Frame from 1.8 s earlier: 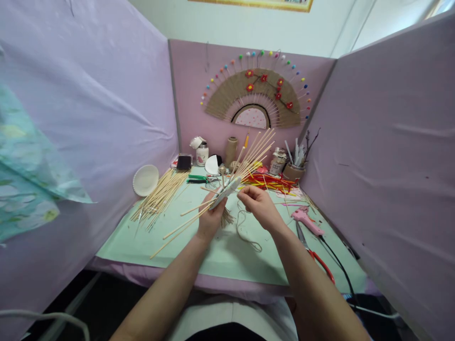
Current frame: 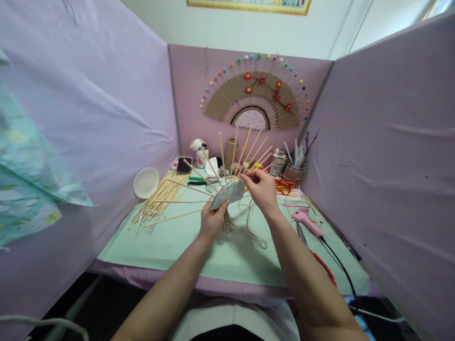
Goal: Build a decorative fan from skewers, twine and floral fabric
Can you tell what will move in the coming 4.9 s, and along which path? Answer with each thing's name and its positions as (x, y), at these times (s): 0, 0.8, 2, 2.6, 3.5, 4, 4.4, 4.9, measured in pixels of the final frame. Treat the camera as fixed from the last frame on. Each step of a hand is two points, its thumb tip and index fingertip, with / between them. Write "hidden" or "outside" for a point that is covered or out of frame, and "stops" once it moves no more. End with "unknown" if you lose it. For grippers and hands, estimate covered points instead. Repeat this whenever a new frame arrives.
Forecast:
floral fabric fan with skewer ribs: (227, 193) (227, 193) (225, 191) (224, 189) (222, 189) (221, 188) (215, 185) (212, 185)
scissors with red and yellow handles: (311, 252) (311, 252) (311, 252) (311, 252) (381, 243) (323, 153) (311, 148) (298, 155)
jute twine strand: (248, 221) (249, 221) hidden (249, 225) (250, 223) (250, 221) (246, 215) (240, 215)
left hand: (229, 199)/(226, 195) (227, 199)/(224, 194) (225, 201)/(223, 197) (225, 195)/(221, 191) (224, 194)/(218, 188) (223, 193)/(217, 188) (217, 190)/(210, 185) (216, 189)/(210, 186)
right hand: (242, 174)/(243, 179) (244, 178)/(245, 183) (218, 205)/(212, 190) (287, 257)/(282, 238) (417, 253)/(396, 246) (332, 144)/(329, 151) (319, 139)/(318, 143) (302, 150)/(305, 149)

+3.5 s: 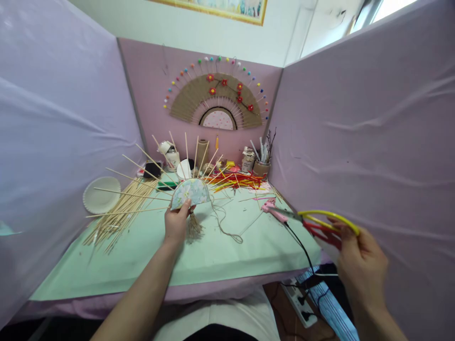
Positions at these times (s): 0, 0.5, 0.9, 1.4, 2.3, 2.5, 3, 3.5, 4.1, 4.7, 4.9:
floral fabric fan with skewer ribs: (190, 193) (189, 192) (182, 190) (179, 190) (185, 193) (188, 193) (186, 198) (187, 199) (189, 199) (192, 195) (194, 194)
scissors with red and yellow handles: (313, 222) (278, 149) (271, 146) (263, 153) stops
jute twine strand: (220, 223) (220, 221) (215, 215) (209, 216) (207, 225) (205, 225) (210, 235) (210, 236) (210, 235) (209, 227) (210, 228)
left hand: (191, 198)/(186, 193) (190, 197)/(185, 193) (183, 194)/(177, 190) (182, 194)/(177, 191) (185, 198)/(183, 193) (187, 199)/(185, 192) (194, 203)/(193, 194) (196, 204)/(195, 197) (196, 204)/(195, 196) (189, 199)/(187, 192) (190, 200)/(188, 194)
right hand: (342, 224)/(331, 221) (286, 142)/(284, 148) (277, 137)/(277, 141) (266, 148)/(268, 147) (233, 177)/(233, 176) (213, 194)/(211, 192) (196, 195)/(186, 185) (195, 198)/(185, 191) (201, 197)/(191, 188) (230, 202)/(229, 205) (217, 203)/(222, 199)

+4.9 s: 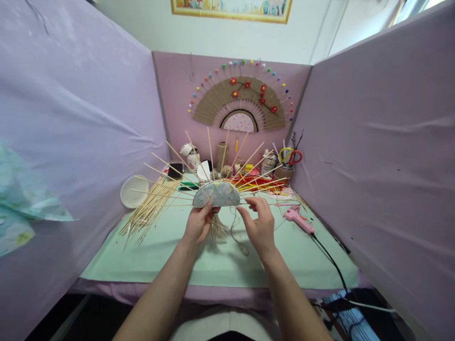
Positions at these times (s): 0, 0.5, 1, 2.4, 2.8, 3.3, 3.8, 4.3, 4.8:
pink hot glue gun: (297, 219) (297, 219) (297, 219) (329, 212) (292, 211) (269, 213) (269, 214) (267, 218) (267, 217)
left hand: (213, 201)/(211, 194) (215, 202)/(213, 196) (214, 203)/(214, 198) (204, 200)/(200, 190) (209, 201)/(204, 191) (214, 206)/(212, 197) (214, 208)/(214, 200) stops
right hand: (241, 206)/(245, 202) (239, 204)/(237, 204) (222, 218)/(216, 212) (323, 217)/(315, 216) (286, 223)/(274, 220) (268, 223)/(252, 228) (271, 224)/(252, 228) (268, 227)/(251, 234) (269, 228)/(251, 235)

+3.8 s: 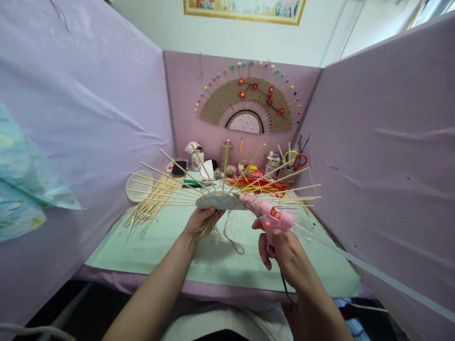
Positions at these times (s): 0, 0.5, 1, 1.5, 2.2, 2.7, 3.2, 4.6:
right hand: (271, 224)/(252, 228) (268, 227)/(250, 234) (269, 228)/(250, 234) (270, 227)/(254, 237) (273, 227)/(255, 235) (275, 226)/(255, 230) (275, 226)/(255, 231) (282, 227)/(267, 241)

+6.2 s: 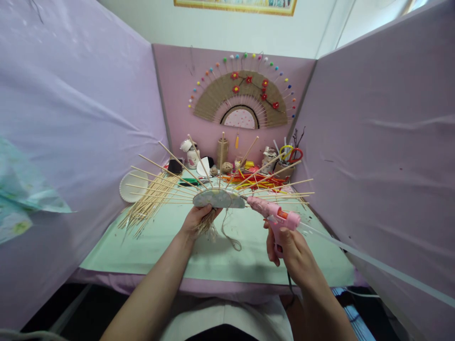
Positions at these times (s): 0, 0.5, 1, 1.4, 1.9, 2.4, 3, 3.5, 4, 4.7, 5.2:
floral fabric fan with skewer ribs: (218, 199) (218, 199) (218, 199) (218, 198) (218, 198) (208, 188) (211, 190) (212, 191) stops
pink hot glue gun: (276, 215) (276, 215) (277, 215) (278, 215) (279, 216) (291, 214) (301, 218) stops
jute twine strand: (223, 229) (223, 229) (223, 228) (223, 228) (223, 229) (222, 226) (223, 226) (227, 223) (249, 220) (245, 221) (244, 222)
left hand: (214, 204)/(212, 195) (213, 204)/(212, 195) (213, 203)/(211, 196) (213, 204)/(211, 196) (212, 203)/(211, 193) (203, 195)/(197, 185) (207, 196)/(201, 187) (210, 197)/(205, 190) stops
right hand: (280, 224)/(267, 241) (281, 223)/(265, 232) (282, 224)/(266, 234) (282, 224)/(266, 237) (281, 224)/(266, 237) (290, 219)/(292, 227) (278, 206)/(280, 201) (232, 193)/(233, 197) (246, 182)/(247, 184) (243, 183)/(243, 187) (240, 185)/(240, 190)

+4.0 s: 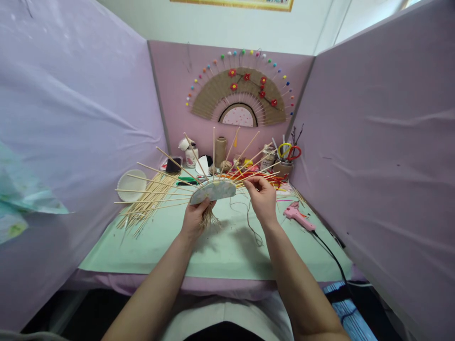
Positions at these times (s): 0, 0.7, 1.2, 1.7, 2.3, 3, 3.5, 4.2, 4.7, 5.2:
floral fabric fan with skewer ribs: (213, 191) (213, 191) (213, 191) (213, 190) (214, 190) (215, 193) (222, 200) stops
jute twine strand: (248, 218) (245, 219) (243, 220) (242, 220) (242, 222) (238, 207) (241, 209) (245, 209) stops
left hand: (210, 197)/(204, 190) (210, 196)/(204, 188) (210, 196)/(204, 189) (209, 196)/(205, 190) (209, 195)/(205, 188) (213, 197)/(209, 192) (220, 205)/(216, 197) (219, 201)/(215, 196) stops
right hand: (245, 180)/(246, 182) (242, 181)/(242, 185) (240, 184)/(240, 188) (239, 186)/(238, 188) (239, 189)/(238, 193) (236, 202)/(240, 189) (236, 204)/(238, 192) (240, 203)/(246, 188) (238, 203)/(239, 189) (240, 205)/(248, 189)

